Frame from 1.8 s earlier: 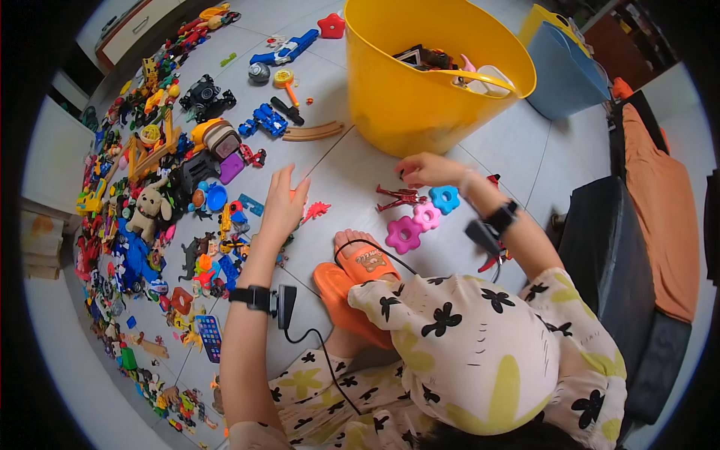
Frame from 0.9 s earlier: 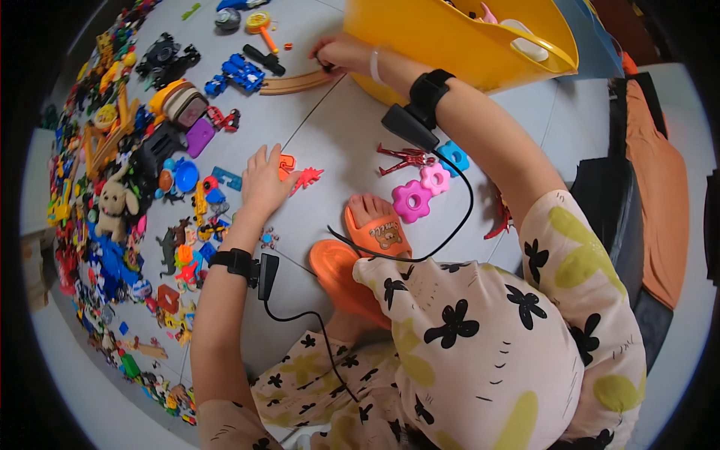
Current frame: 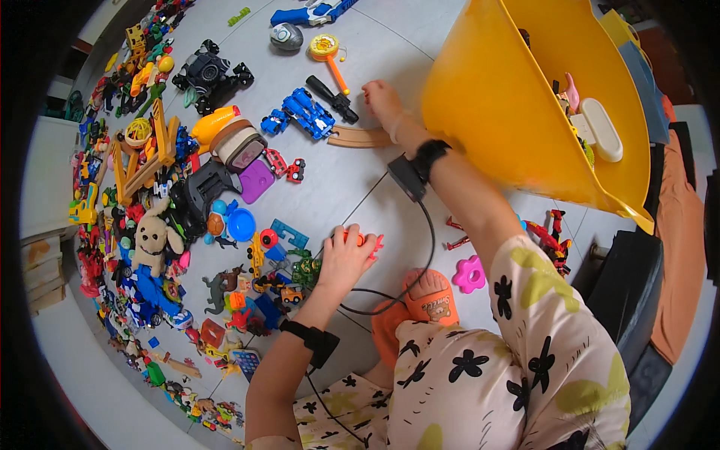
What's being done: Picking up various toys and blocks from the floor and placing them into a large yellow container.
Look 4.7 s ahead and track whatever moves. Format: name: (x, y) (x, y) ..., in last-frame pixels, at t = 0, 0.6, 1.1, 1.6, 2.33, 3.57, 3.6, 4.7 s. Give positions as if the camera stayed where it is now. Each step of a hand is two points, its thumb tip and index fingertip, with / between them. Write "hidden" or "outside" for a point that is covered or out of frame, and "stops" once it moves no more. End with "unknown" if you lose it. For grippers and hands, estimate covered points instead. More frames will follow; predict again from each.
large yellow tub: (540, 112) (522, 90) stops
red toy dinosaur: (375, 244) (302, 232) (403, 279) hidden hidden hidden hidden hidden
orange square toy block: (358, 240) (305, 248) (361, 277) hidden hidden hidden hidden hidden
green toy plant: (305, 270) (305, 270) (305, 270) (306, 262) (335, 263) hidden hidden hidden
blue building brick: hidden hidden hidden hidden hidden (274, 293) (274, 293) (293, 293)
small orange toy truck: (288, 294) (288, 294) (288, 294) (288, 294) (288, 294) hidden hidden (286, 334)
left hand: (369, 262)/(371, 239) (321, 228)/(300, 215) (263, 253)/(226, 210) (335, 295)/(319, 248) (336, 270)/(314, 253) (300, 300)/(260, 273) (299, 299)/(264, 270) (270, 315)/(254, 307)
right hand: (367, 83)/(370, 87) (354, 180)/(323, 211) (369, 224)/(354, 236) (554, 70)/(554, 45) (375, 272)/(357, 219) (544, 72)/(538, 49) (550, 56)/(541, 30) (319, 329)/(315, 317)

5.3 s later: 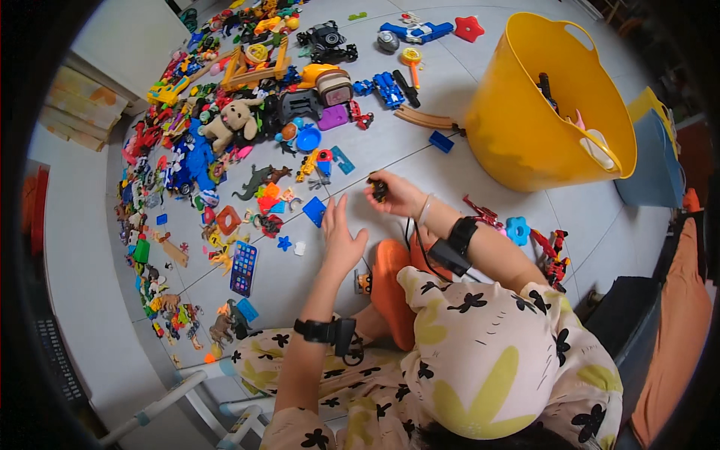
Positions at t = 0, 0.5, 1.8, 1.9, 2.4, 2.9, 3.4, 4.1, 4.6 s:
blue building brick: (441, 142) (434, 141) (330, 232) (333, 225) (355, 182) (385, 126) (371, 121) (269, 204) (268, 185)
small dark toy figure: (378, 189) (449, 131) hidden hidden hidden hidden hidden hidden hidden
flat blue square tile: (315, 210) (315, 210) (313, 212) (316, 217) (324, 218) (331, 219) stops
left hand: (360, 225)/(343, 197) (368, 277)/(359, 266) (222, 283)/(217, 274) (172, 293)/(170, 282) (98, 364)/(96, 349) (110, 353)/(102, 337) (139, 342)/(130, 327) (235, 199)/(227, 194) (265, 148)/(259, 156)
right hand: (372, 175)/(370, 183) (432, 148)/(441, 130) (340, 234)/(324, 217) (339, 232)/(327, 214) (342, 195)/(343, 183) (372, 103)/(371, 108) (364, 93)/(360, 103) (259, 158)/(247, 197) (259, 160)/(251, 193)

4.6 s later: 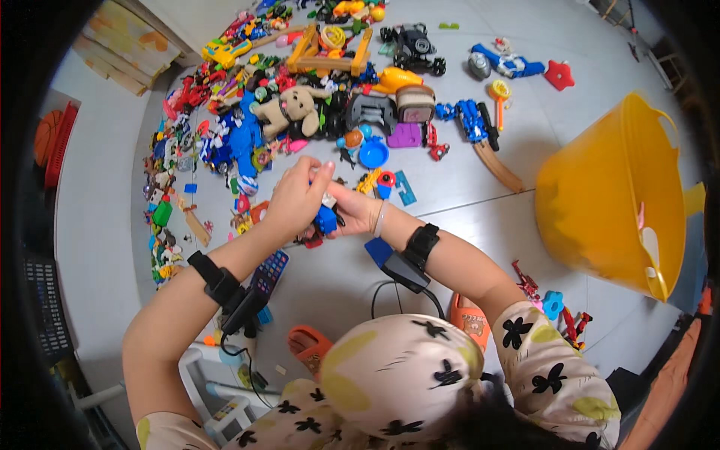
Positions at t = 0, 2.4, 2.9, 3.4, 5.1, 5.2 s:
brown toy elephant: (231, 320) (231, 320) (231, 320) (231, 320) (310, 334) (311, 332)
right hand: (317, 172)/(300, 207) (469, 161)/(495, 115) unknown

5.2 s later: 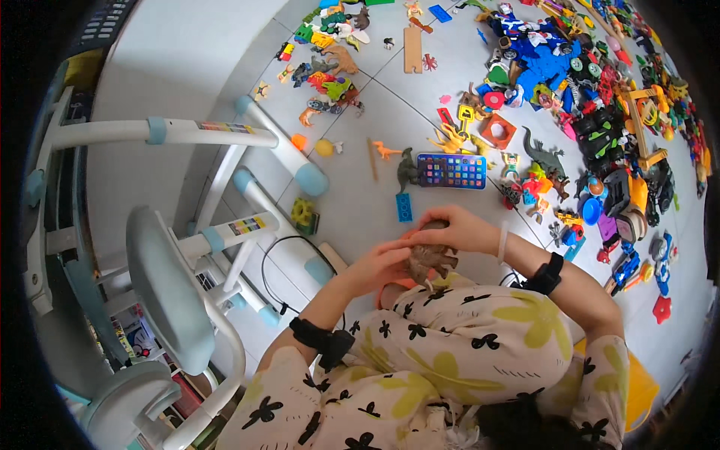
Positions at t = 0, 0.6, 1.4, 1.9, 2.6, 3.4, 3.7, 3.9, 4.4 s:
brown toy elephant: (431, 256) (467, 226) (462, 240) (485, 214) (540, 243) (590, 437) hidden hidden hidden
toy smartphone: (451, 171) (451, 171) (451, 171) (449, 171) (506, 200) hidden hidden hidden (610, 412)
cream tube with black cap: (333, 259) (343, 250) (331, 210) (331, 210) (331, 210) (331, 210) hidden hidden hidden
dark green toy dinosaur: (407, 169) (407, 169) (407, 169) (402, 164) (396, 163) (474, 153) (487, 157) stops
left hand: (413, 255)/(425, 253) (361, 268)/(348, 258) (411, 231)/(410, 230) (411, 181)/(393, 142) (401, 179)/(390, 154) (467, 164)/(470, 130) (473, 166)/(494, 125) (475, 171)/(496, 129) (472, 159)/(495, 140)
right hand: (418, 239)/(419, 233) (463, 200)/(465, 204) (448, 205)/(441, 219) (490, 188)/(480, 192) (532, 217)/(523, 217) (589, 442)/(582, 441) (591, 431)/(584, 429) (622, 449)/(630, 442) (528, 308)/(540, 295)

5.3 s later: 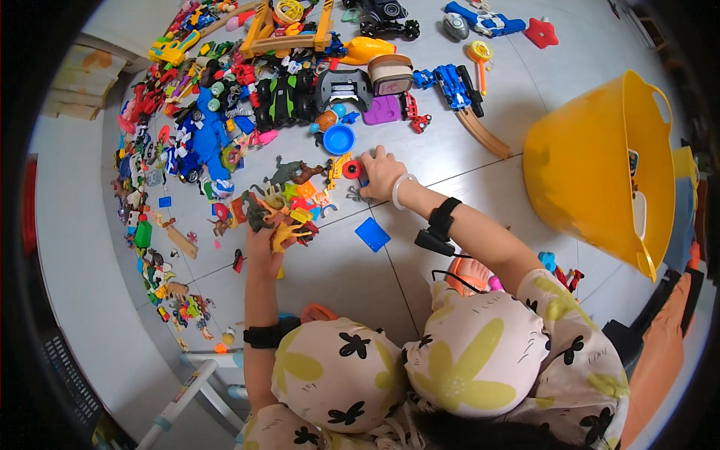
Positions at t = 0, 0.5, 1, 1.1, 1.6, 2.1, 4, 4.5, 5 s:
dark green toy dinosaur: (255, 211) (268, 192) (323, 139) (360, 116) (698, 165) hidden hidden hidden hidden
yellow toy animal figures: (286, 231) (299, 216) (343, 176) (375, 163) (697, 201) hidden hidden hidden hidden
teal notched plastic piece: hidden hidden (398, 210) (405, 210) (657, 246) (636, 182) hidden hidden hidden
brown and cream toy bus: (390, 74) (390, 74) (390, 74) (390, 74) (390, 74) (390, 74) (412, 136) (462, 153) (658, 138)
blue and white toy car: (452, 87) (452, 87) (452, 87) (452, 87) (452, 87) (452, 87) (454, 79) (508, 140) (690, 191)
left hand: (278, 214)/(272, 204) (289, 197)/(294, 194) (343, 158)/(345, 148) (379, 144)/(378, 127) (698, 199)/(695, 181) (630, 137)/(652, 105) (410, 148)/(396, 107) (463, 173)/(459, 117) (532, 99)/(552, 38)
right hand: (365, 192)/(366, 162) (375, 194)/(378, 168) (386, 189)/(361, 170) (396, 177)/(380, 161) (681, 209)/(676, 173) (659, 253)/(670, 252) (447, 103)/(460, 72) (515, 129)/(475, 121) (703, 200)/(694, 159)

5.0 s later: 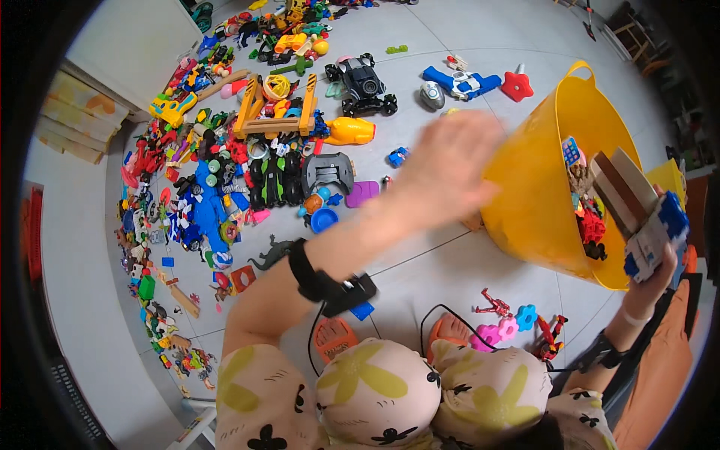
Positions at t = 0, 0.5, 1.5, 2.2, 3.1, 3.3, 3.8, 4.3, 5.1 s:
brown and cream toy bus: (621, 191) (587, 224) (577, 237) (577, 237) (577, 237) (577, 237) (577, 237) hidden hidden
blue and white toy car: (656, 238) (595, 199) hidden hidden hidden hidden hidden hidden hidden
dark gray plastic toy base: (328, 171) (336, 163) (578, 155) (597, 134) hidden hidden hidden hidden hidden
yellow wooden toy crane: (276, 112) (276, 112) (276, 112) (272, 106) (307, 107) (514, 179) (647, 114) (564, 165) (574, 175)
black and green monster truck: (276, 180) (276, 180) (276, 180) (276, 180) (276, 180) (276, 180) (276, 180) (270, 184) (278, 208)
left hand: (486, 187)/(503, 124) (330, 177)/(323, 151) (558, 181)/(578, 125) (290, 142)/(281, 106) (274, 122)/(269, 102) (449, 161)/(476, 123) (271, 155)/(244, 124) (287, 190)/(241, 173) (278, 222)/(234, 204)
right hand: (671, 245)/(664, 198) (592, 208)/(588, 197) (583, 159)/(578, 132) (611, 143)/(614, 140) (580, 159)/(607, 100) (523, 254)/(536, 117) (645, 174)/(666, 155) (579, 201)/(575, 177) (457, 266)/(449, 246)

